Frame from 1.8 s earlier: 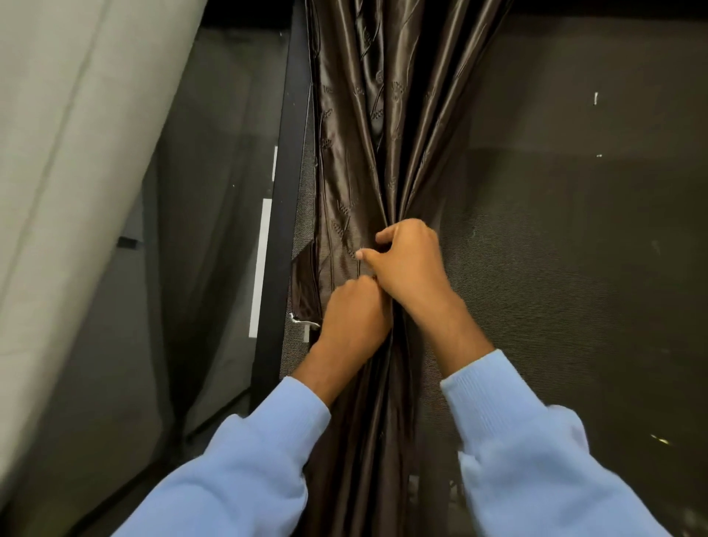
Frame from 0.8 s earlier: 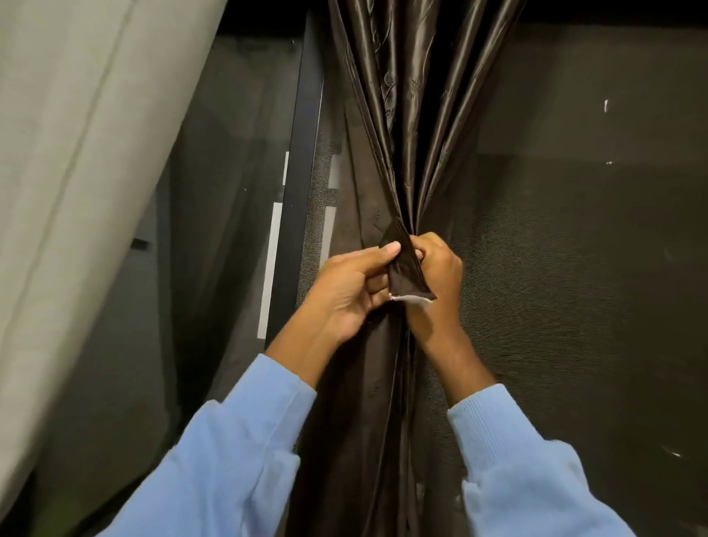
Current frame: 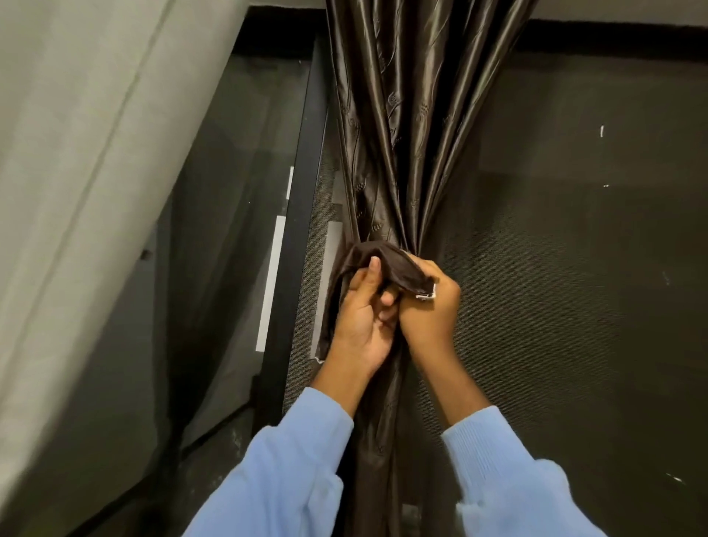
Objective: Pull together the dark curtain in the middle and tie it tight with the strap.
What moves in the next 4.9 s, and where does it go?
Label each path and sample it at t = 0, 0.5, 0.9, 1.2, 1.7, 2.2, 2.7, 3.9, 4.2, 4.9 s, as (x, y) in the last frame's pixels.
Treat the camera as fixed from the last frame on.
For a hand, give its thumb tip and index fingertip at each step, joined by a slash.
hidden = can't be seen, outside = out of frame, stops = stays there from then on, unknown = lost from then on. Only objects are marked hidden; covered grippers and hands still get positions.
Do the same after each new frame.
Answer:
dark brown tie strap: (374, 250) (387, 252) (390, 255) (364, 254) (391, 253) (395, 253) (391, 247) (389, 266) (381, 276) (373, 272)
left hand: (379, 262)/(385, 267) (407, 263)/(409, 268) (395, 289)/(396, 275) (334, 252)/(334, 262) (387, 254)/(391, 266) (393, 254)/(406, 275) (393, 256)/(397, 289) (414, 230)/(371, 178) (411, 257)/(379, 243) (403, 246)/(367, 255)
right hand: (400, 273)/(395, 252) (403, 274)/(397, 291) (412, 251)/(401, 275) (407, 251)/(407, 292) (400, 243)/(424, 258) (409, 260)/(431, 270) (393, 247)/(393, 264) (385, 278)/(385, 272) (372, 288)/(383, 291) (371, 302)/(362, 293)

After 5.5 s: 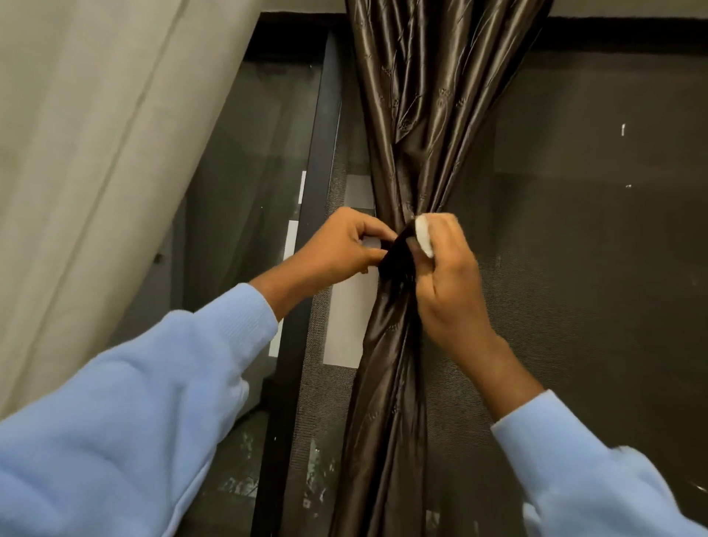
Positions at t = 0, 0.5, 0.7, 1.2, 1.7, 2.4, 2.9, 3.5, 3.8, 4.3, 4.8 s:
dark brown satin curtain: (404, 213) (405, 207) (403, 214) (409, 201) (411, 222) (406, 223) (402, 234) (403, 255) (399, 250) (394, 268) (403, 272)
dark brown tie strap: (398, 252) (395, 256) (398, 263) (407, 257) (402, 254) (395, 253) (397, 262) (392, 272) stops
left hand: (392, 258)/(401, 250) (403, 261)/(394, 246) (405, 264)/(398, 246) (408, 237)/(389, 236) (394, 228)/(380, 231) (399, 230)/(384, 236) (388, 236)/(370, 248) (376, 373)/(365, 390) (375, 377)/(368, 396) (366, 373)/(357, 394) (345, 367)/(340, 383)
right hand: (415, 241)/(407, 241) (408, 237)/(400, 231) (397, 249)/(388, 250) (413, 246)/(410, 265) (384, 303)/(404, 272) (400, 270)/(397, 259) (406, 304)/(424, 274) (403, 374)/(409, 388) (381, 431)/(393, 421) (393, 430)/(391, 431) (413, 445)/(422, 468)

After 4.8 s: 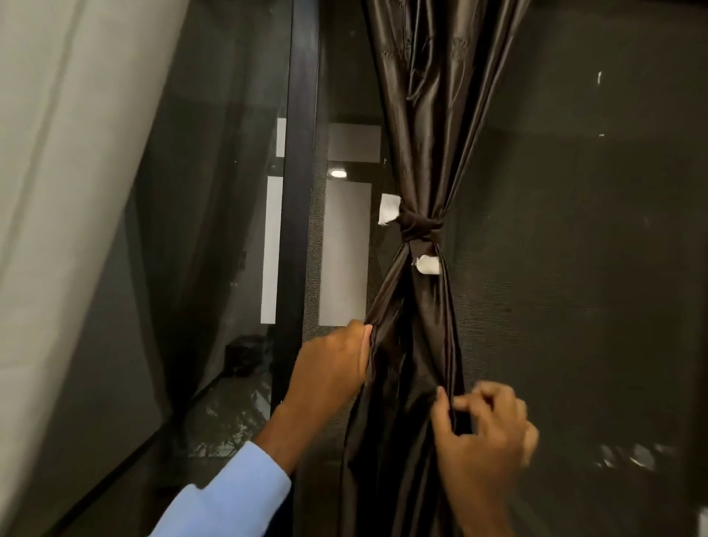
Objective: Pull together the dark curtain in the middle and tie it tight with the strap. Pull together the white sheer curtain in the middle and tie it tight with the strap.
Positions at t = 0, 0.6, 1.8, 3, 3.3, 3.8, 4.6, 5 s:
dark brown satin curtain: (421, 227) (413, 305) hidden hidden hidden hidden outside outside
left hand: (372, 327)/(360, 343) (446, 534)/outside outside outside outside outside outside outside
right hand: (439, 390)/(450, 409) outside outside outside outside outside outside outside

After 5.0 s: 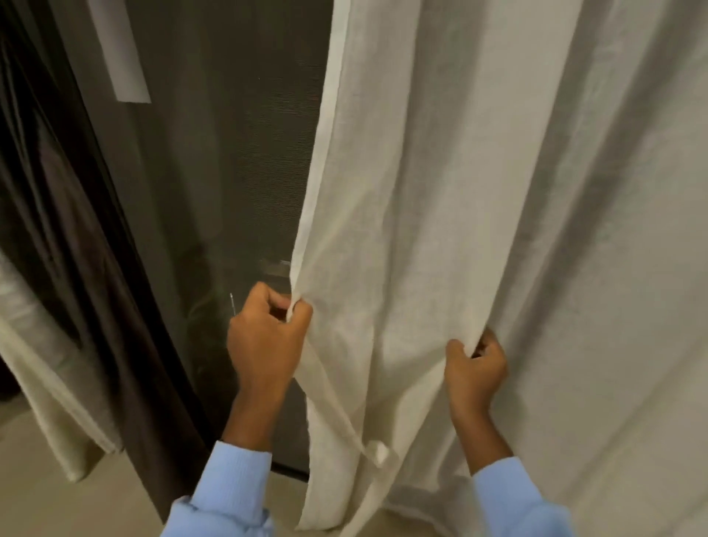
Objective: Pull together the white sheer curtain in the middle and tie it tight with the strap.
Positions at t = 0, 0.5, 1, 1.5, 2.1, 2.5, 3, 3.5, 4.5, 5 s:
white sheer curtain: (465, 266) (487, 279) (488, 289) (491, 281) (504, 274) (499, 281) (494, 294) (504, 291) (537, 279) (516, 296)
left hand: (303, 298)/(292, 310) (343, 319)/(351, 325) (355, 319)/(345, 340) (348, 296)/(346, 298) (360, 301)/(364, 292) (371, 305)/(376, 299) (396, 321)/(400, 316) (414, 323)/(420, 328) (452, 352)/(462, 356) (482, 366)/(486, 378)
right hand: (454, 346)/(460, 334) (360, 343)/(362, 340) (345, 350)/(351, 332) (368, 339)/(374, 315) (451, 328)/(462, 332) (403, 334)/(403, 333) (402, 350)/(384, 353) (432, 365)/(420, 345) (560, 371)/(565, 379) (498, 387)/(480, 393)

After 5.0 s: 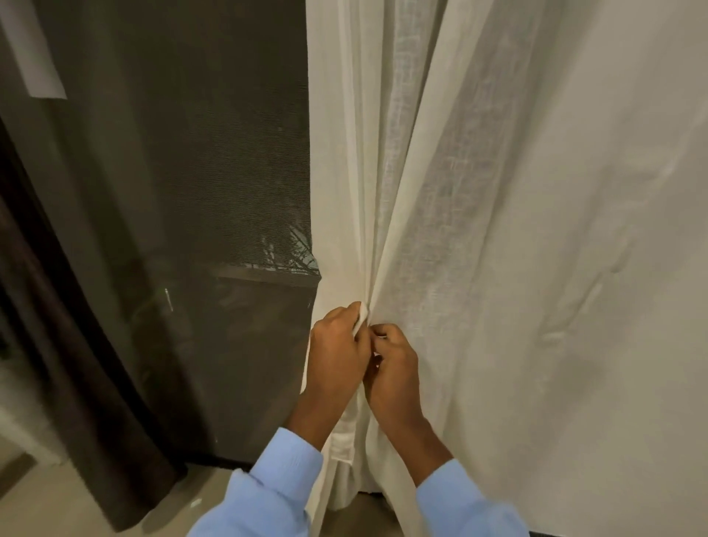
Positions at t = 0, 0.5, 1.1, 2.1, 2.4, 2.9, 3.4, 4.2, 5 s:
white sheer curtain: (415, 271) (429, 277) (425, 277) (410, 262) (398, 263) (387, 274) (383, 275) (381, 284) (372, 274)
left hand: (358, 321)/(359, 331) (373, 319)/(370, 331) (382, 316)/(376, 330) (359, 316)/(351, 332) (367, 318)/(359, 336) (376, 324)/(367, 350) (380, 319)/(368, 341) (373, 323)/(362, 347) (376, 323)/(371, 338)
right hand: (374, 340)/(359, 345) (393, 347)/(384, 342) (378, 354)/(367, 364) (459, 335)/(476, 330) (405, 335)/(412, 335) (382, 344)/(377, 337) (395, 337)/(414, 309) (418, 332)/(431, 328) (376, 320)/(375, 310)

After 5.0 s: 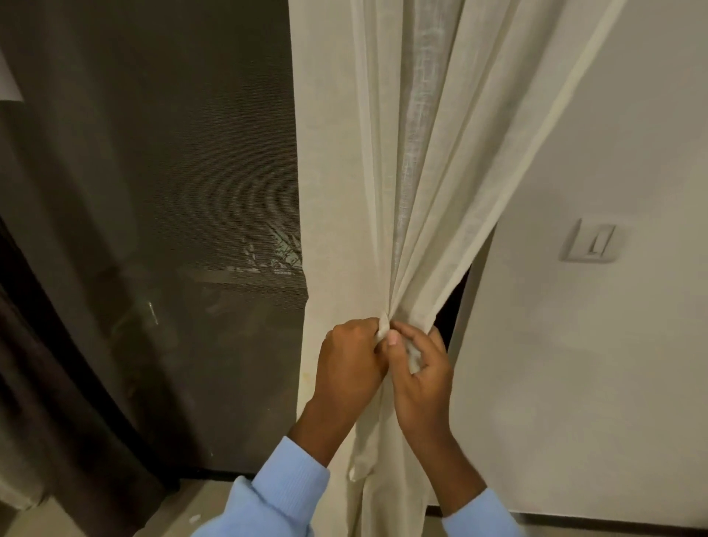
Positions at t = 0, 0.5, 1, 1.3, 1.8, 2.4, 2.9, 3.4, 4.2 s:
white sheer curtain: (382, 282) (388, 272) (380, 239) (381, 240) (389, 248) (388, 249) (379, 238) (383, 238) (368, 225)
white fabric tie strap: (365, 437) (395, 388) (393, 367) (419, 326) (428, 295) (387, 323) (352, 299) (347, 300) (362, 305)
left hand: (388, 332)/(384, 349) (412, 304)/(392, 335) (416, 284)/(396, 282) (400, 279)/(382, 281) (401, 282)/(379, 258) (399, 292)/(401, 265) (394, 277)/(393, 242) (394, 274)/(381, 244) (383, 251)/(356, 227)
right hand: (392, 331)/(387, 320) (392, 324)/(392, 343) (392, 319)/(391, 333) (401, 325)/(417, 325) (437, 294)/(435, 289) (382, 268)/(381, 267) (388, 303)/(380, 300) (343, 293)/(333, 302) (344, 306)/(333, 295)

